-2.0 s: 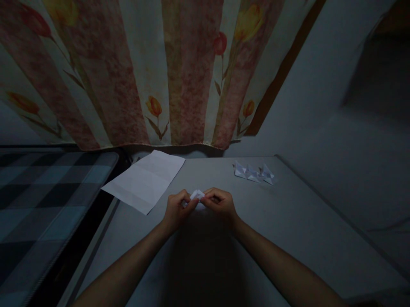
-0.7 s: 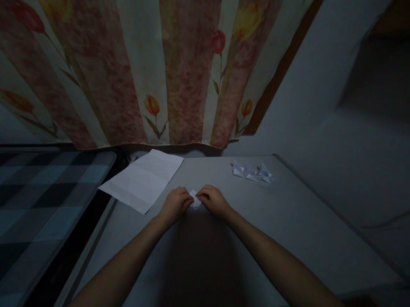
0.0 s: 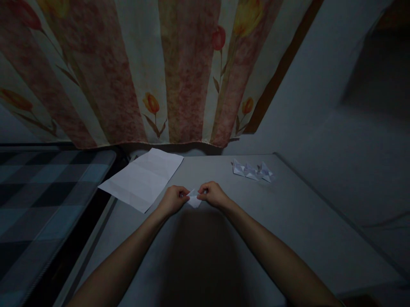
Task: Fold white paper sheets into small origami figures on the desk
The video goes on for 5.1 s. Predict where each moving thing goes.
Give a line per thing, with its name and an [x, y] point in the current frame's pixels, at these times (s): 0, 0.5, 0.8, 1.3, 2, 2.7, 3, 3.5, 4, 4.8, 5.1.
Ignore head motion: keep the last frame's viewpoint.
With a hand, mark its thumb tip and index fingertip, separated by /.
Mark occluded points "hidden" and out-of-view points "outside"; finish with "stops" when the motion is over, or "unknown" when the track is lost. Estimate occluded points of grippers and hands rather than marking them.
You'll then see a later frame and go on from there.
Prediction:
small white origami boat: [193, 199] [195, 200] [195, 202] [195, 204] [194, 196] [195, 196] [194, 198] [194, 190] [194, 184] [208, 173] [228, 168]
left hand: [189, 198]/[190, 197] [190, 198]/[194, 198] [189, 201]/[196, 199] [191, 207]/[194, 199] [193, 199]/[193, 197] [190, 195]/[192, 194] [190, 196]/[191, 197] [183, 187]/[184, 188] [175, 182]/[176, 184] [180, 186]/[182, 185] [181, 187]/[182, 186]
right hand: [197, 198]/[197, 196] [197, 199]/[198, 199] [198, 200]/[197, 201] [198, 211]/[196, 203] [196, 196]/[194, 196] [197, 198]/[195, 193] [194, 201]/[193, 196] [207, 185]/[207, 186] [214, 181]/[215, 182] [223, 174]/[224, 177] [238, 171]/[237, 174]

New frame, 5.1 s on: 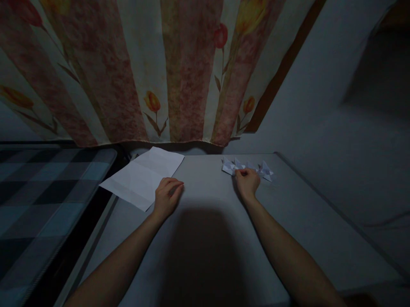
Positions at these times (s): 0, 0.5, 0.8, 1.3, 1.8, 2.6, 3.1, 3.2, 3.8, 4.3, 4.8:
creased white paper sheet: [143, 177] [144, 176] [144, 174] [159, 182] [190, 194] [190, 195] [190, 192] [190, 189] [190, 180] [191, 161] [189, 207]
left hand: [182, 185]/[183, 185] [173, 183]/[167, 175] [165, 187]/[153, 183] [180, 196]/[172, 190] [203, 230]/[203, 197] [183, 207]/[176, 183] [177, 205]/[179, 189] [175, 207]/[179, 191] [169, 206]/[178, 188] [170, 170]/[167, 165] [185, 211]/[188, 192]
right hand: [239, 170]/[238, 173] [242, 169]/[244, 167] [239, 169]/[241, 167] [220, 178]/[219, 172] [202, 195]/[197, 183] [220, 230]/[211, 196] [218, 213]/[211, 210] [218, 213]/[213, 200] [219, 188]/[216, 187] [219, 165]/[224, 152] [192, 213]/[191, 187]

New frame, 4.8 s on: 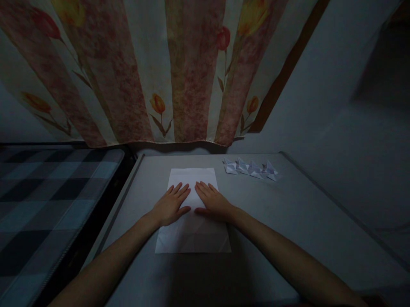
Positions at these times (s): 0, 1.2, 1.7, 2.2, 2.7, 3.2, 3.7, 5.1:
creased white paper sheet: [193, 204] [192, 202] [194, 202] [193, 188] [192, 182] [193, 183] [194, 184] [199, 193]
left hand: [189, 209]/[192, 190] [166, 218]/[175, 200] [169, 224]/[175, 198] [170, 197]/[171, 198] [185, 188]/[181, 170] [190, 198]/[187, 176] [179, 195]/[177, 178] [180, 207]/[188, 188]
right hand: [196, 211]/[195, 186] [223, 218]/[213, 194] [221, 203]/[212, 197] [215, 191]/[216, 196] [198, 194]/[202, 167] [201, 202]/[199, 175] [212, 206]/[210, 181] [209, 185]/[208, 172]

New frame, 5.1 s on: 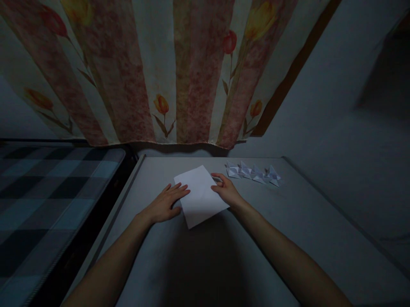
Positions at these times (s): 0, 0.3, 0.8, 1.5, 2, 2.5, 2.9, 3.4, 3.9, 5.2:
creased white paper sheet: [201, 196] [200, 195] [199, 188] [200, 195] [203, 197] [199, 182] [195, 177] [196, 184] [194, 185] [191, 182]
left hand: [181, 210]/[190, 191] [182, 198]/[190, 192] [183, 186]/[181, 181] [192, 233]/[197, 196] [186, 207]/[196, 201] [184, 194]/[185, 182] [191, 199]/[192, 184] [187, 197]/[190, 195] [182, 196]/[183, 194] [186, 197]/[185, 191]
right hand: [212, 188]/[210, 175] [216, 185]/[211, 179] [212, 183]/[212, 178] [204, 221]/[201, 190] [222, 225]/[214, 196] [209, 191]/[214, 175] [209, 183]/[214, 173] [190, 195]/[185, 183] [200, 195]/[196, 175] [204, 193]/[208, 192]

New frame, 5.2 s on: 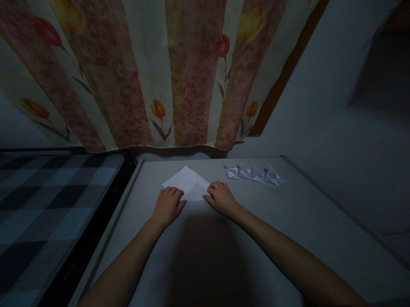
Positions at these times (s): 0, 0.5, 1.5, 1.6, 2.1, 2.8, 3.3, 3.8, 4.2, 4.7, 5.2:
left hand: [186, 201]/[185, 195] [190, 208]/[192, 198] [179, 218]/[197, 206] [178, 213]/[194, 205] [187, 200]/[190, 192] [195, 207]/[193, 193] [195, 207]/[188, 191] [194, 207]/[194, 194] [195, 207]/[193, 195] [194, 207]/[187, 189] [194, 208]/[186, 190]
right hand: [204, 196]/[208, 195] [198, 199]/[199, 195] [199, 201]/[210, 184] [198, 202]/[210, 184] [198, 202]/[208, 185] [197, 201]/[193, 189] [200, 189]/[204, 181] [199, 186]/[194, 178] [200, 197]/[189, 191] [204, 207]/[199, 189] [208, 195]/[207, 189]

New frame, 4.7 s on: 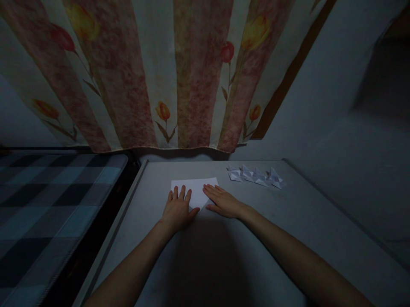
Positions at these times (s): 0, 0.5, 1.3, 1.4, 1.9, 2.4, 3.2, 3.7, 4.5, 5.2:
creased white paper sheet: [195, 192] [195, 191] [198, 192] [198, 190] [194, 180] [198, 191] [197, 191] [200, 193] [194, 179] [193, 183]
left hand: [197, 208]/[190, 190] [197, 209]/[189, 191] [197, 209]/[192, 192] [196, 207]/[192, 192] [194, 203]/[197, 193] [191, 203]/[191, 203] [190, 204]/[195, 201] [190, 206]/[192, 203] [187, 195]/[190, 190] [199, 203]/[195, 183]
right hand: [206, 208]/[202, 190] [211, 196]/[210, 191] [208, 191]/[206, 185] [208, 188]/[207, 184] [211, 185]/[210, 185] [210, 202]/[211, 201] [206, 205]/[198, 202] [225, 201]/[218, 199] [219, 181]/[218, 168] [194, 193]/[189, 181]

